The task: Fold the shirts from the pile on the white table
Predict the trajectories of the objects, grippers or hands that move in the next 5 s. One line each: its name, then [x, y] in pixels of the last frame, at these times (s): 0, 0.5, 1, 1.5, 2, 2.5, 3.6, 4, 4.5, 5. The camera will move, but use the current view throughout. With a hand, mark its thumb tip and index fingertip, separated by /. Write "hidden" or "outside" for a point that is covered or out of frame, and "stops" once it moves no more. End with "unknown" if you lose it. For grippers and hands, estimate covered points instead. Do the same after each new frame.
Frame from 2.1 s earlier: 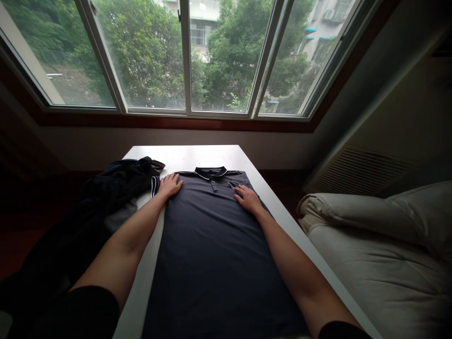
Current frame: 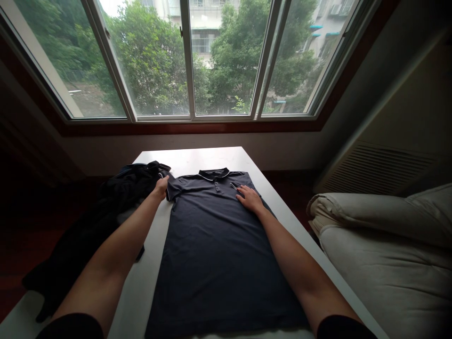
left hand: [175, 176]/[176, 176] [200, 191]/[194, 184] [202, 186]/[195, 179] [201, 192]/[200, 188] [199, 206]/[197, 196] [196, 198]/[192, 188] [191, 189]/[191, 189] [163, 178]/[163, 179] [163, 190]/[164, 184] [164, 190]/[165, 182]
right hand: [237, 196]/[237, 189] [237, 196]/[237, 189] [237, 195]/[237, 188] [236, 191]/[237, 185] [234, 180]/[234, 175] [234, 177]/[235, 173] [231, 190]/[229, 187] [222, 190]/[220, 188] [184, 189]/[182, 185] [179, 184]/[177, 178]

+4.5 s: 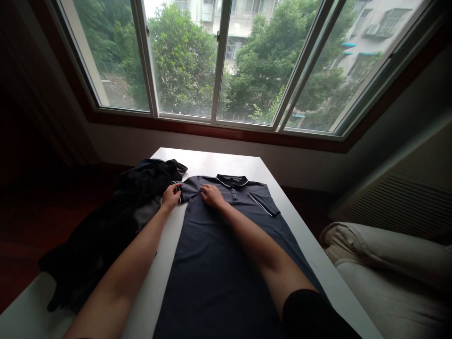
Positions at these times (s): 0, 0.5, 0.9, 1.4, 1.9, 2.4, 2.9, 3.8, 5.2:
left hand: [180, 192]/[182, 185] [182, 192]/[183, 184] [188, 196]/[188, 188] [185, 197]/[187, 183] [186, 200]/[192, 182] [203, 206]/[209, 193] [187, 199]/[190, 194] [190, 200]/[191, 200] [207, 208]/[205, 198]
right hand: [201, 194]/[200, 190] [196, 188]/[195, 181] [207, 184]/[209, 180] [206, 185]/[208, 180] [198, 193]/[196, 186] [217, 185]/[216, 185] [212, 185]/[212, 185] [202, 190]/[201, 185] [250, 195]/[254, 190]

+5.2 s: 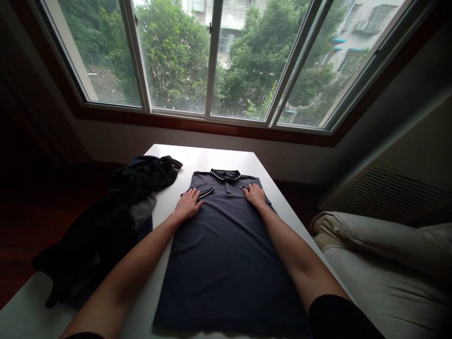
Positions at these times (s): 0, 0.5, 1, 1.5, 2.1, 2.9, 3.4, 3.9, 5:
left hand: [203, 202]/[200, 192] [204, 205]/[202, 193] [204, 206]/[203, 194] [201, 200]/[201, 189] [208, 205]/[207, 196] [221, 198]/[218, 189] [244, 240]/[244, 223] outside/[300, 322] outside/[302, 335]
right hand: [244, 188]/[248, 184] [248, 192]/[252, 186] [261, 208]/[261, 199] [257, 205]/[259, 196] [255, 206]/[256, 196] [257, 208]/[258, 198] [269, 205]/[266, 199] [273, 207]/[269, 205] [258, 191]/[264, 189]

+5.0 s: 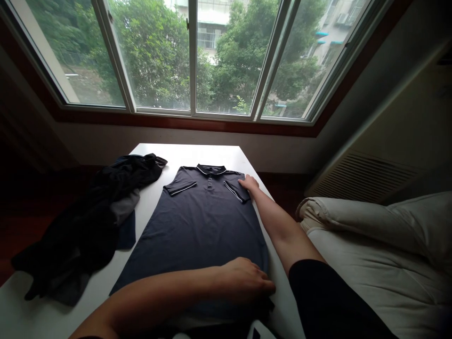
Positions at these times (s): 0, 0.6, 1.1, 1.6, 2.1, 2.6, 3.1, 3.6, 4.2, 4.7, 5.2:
navy polo shirt with white trim: [203, 234] [195, 230] [184, 230] [186, 232] [186, 232] [188, 228] [185, 227] [187, 230] [186, 226] [197, 220] [195, 221]
left hand: [264, 300]/[263, 296] [236, 283]/[241, 280] [202, 282]/[208, 287] [208, 293]/[219, 299] [220, 272]/[227, 262] [227, 290]/[240, 266] [227, 281]/[234, 266] [224, 289]/[235, 270] [222, 292]/[231, 263] [216, 282]/[227, 253] [221, 295]/[231, 261]
right hand: [239, 181]/[245, 179] [233, 170]/[235, 167] [214, 166]/[215, 163] [210, 173]/[208, 171] [214, 177]/[214, 173] [213, 176]/[214, 171] [216, 174]/[216, 169] [216, 191]/[216, 184] [206, 193]/[207, 185] [208, 187]/[211, 180] [201, 192]/[204, 183]

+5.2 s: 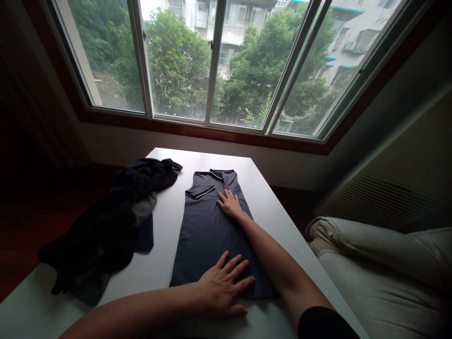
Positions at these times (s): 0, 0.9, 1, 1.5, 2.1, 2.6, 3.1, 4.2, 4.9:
navy polo shirt with white trim: [215, 232] [219, 233] [219, 233] [223, 228] [223, 227] [232, 229] [235, 230] [236, 232] [234, 234]
left hand: [249, 314]/[256, 278] [184, 198]/[187, 199] [182, 197]/[186, 198] [192, 181]/[193, 181] [200, 179]/[201, 178] [208, 172]/[208, 171] [216, 174]/[217, 171] [222, 190]/[225, 189] [222, 189]/[219, 183]
right hand: [217, 201]/[219, 192] [196, 231]/[195, 229] [189, 246]/[187, 241] [170, 297]/[175, 274] [183, 289]/[196, 278] [225, 277]/[228, 278] [239, 286]/[246, 286] [241, 274]/[244, 277] [224, 254]/[219, 231]

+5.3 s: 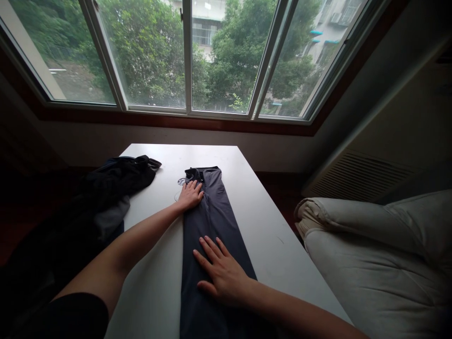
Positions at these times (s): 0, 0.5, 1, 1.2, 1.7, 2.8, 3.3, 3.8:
navy polo shirt with white trim: [212, 237] [210, 237] [213, 238] [214, 242] [210, 260] [204, 269] outside [209, 288]
left hand: [203, 192]/[201, 183] [201, 178]/[196, 171] [209, 196]/[210, 187] [212, 202]/[211, 190] outside/[214, 307] outside unknown

